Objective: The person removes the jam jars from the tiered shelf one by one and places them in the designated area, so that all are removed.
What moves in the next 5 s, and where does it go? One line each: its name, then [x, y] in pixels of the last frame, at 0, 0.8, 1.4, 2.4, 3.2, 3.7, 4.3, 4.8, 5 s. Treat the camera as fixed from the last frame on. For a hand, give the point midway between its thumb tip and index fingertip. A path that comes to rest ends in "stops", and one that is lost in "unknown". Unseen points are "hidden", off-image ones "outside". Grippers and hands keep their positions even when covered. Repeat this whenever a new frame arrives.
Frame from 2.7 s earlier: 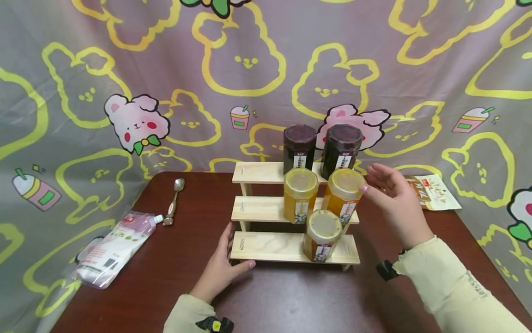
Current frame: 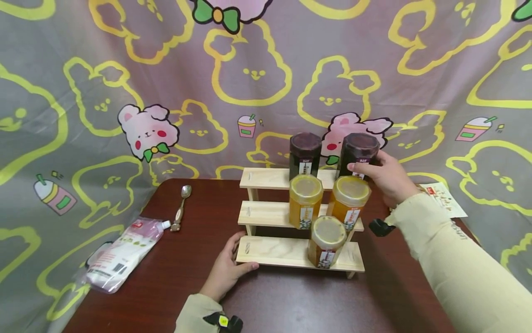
dark purple jam jar: [358, 158] [377, 166] [395, 177] [405, 198] [412, 209] [418, 216] [423, 220] stops
right hand: [351, 157] [371, 162] [388, 172] [401, 197] [411, 209] [417, 215] [422, 219] stops

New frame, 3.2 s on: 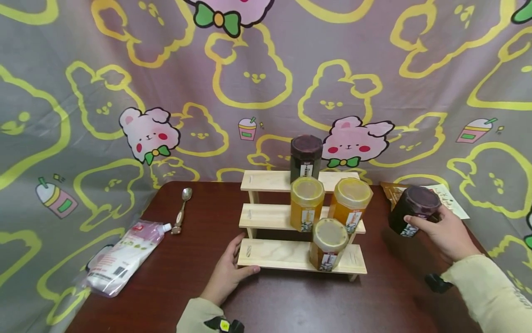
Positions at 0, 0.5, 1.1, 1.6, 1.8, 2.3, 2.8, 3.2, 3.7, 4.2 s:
dark purple jam jar: [414, 211] [418, 219] [424, 224] [422, 223] [421, 222] [420, 219] [423, 220] [424, 221] [414, 222] [414, 222]
right hand: [412, 211] [419, 217] [423, 221] [423, 220] [424, 218] [425, 217] [431, 220] [430, 224] [441, 223] [440, 219]

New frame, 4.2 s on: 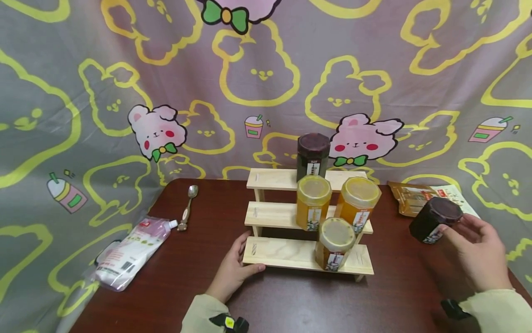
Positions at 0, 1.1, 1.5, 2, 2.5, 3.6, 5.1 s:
dark purple jam jar: [313, 156] [313, 156] [313, 156] [313, 156] [313, 156] [313, 157] [366, 144]
right hand: [451, 220] [420, 191] [396, 180] [368, 164] [336, 151] [309, 144] [366, 123]

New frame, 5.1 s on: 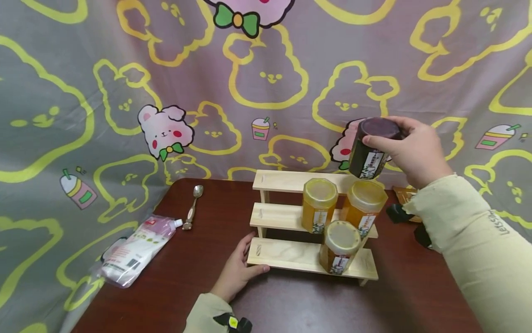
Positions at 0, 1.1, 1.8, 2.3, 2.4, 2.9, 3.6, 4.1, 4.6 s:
dark purple jam jar: [373, 148] [411, 177] [429, 206] [441, 229] [443, 232] [453, 255] [462, 256] stops
right hand: [374, 127] [413, 158] [433, 190] [450, 212] [453, 215] [467, 239] [470, 245] [470, 243] [470, 241]

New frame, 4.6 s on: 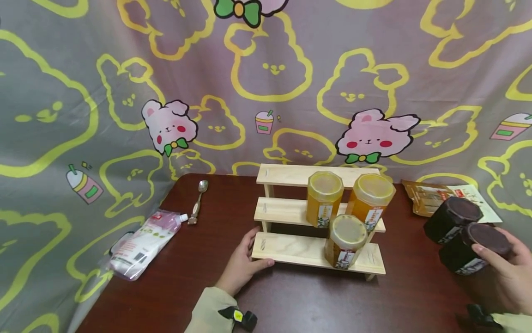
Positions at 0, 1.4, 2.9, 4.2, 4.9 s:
orange jam jar: [369, 202] [369, 202] [370, 201] [403, 213] [418, 215]
right hand: [483, 236] [427, 199] [364, 203] [400, 214] [414, 212]

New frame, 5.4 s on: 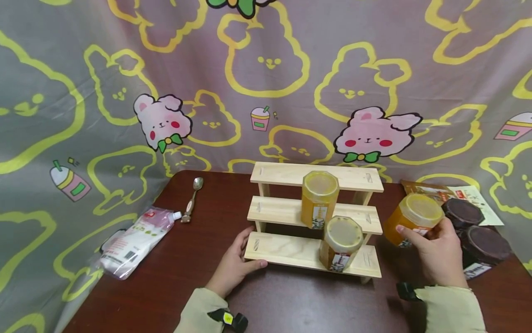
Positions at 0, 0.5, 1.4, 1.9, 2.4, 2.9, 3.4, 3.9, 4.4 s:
orange jam jar: [412, 220] [407, 225] [410, 221] [408, 216] [407, 212] [407, 211] stops
right hand: [410, 218] [406, 222] [409, 220] [407, 214] [405, 212] [411, 218] [417, 228] [406, 219] [388, 223]

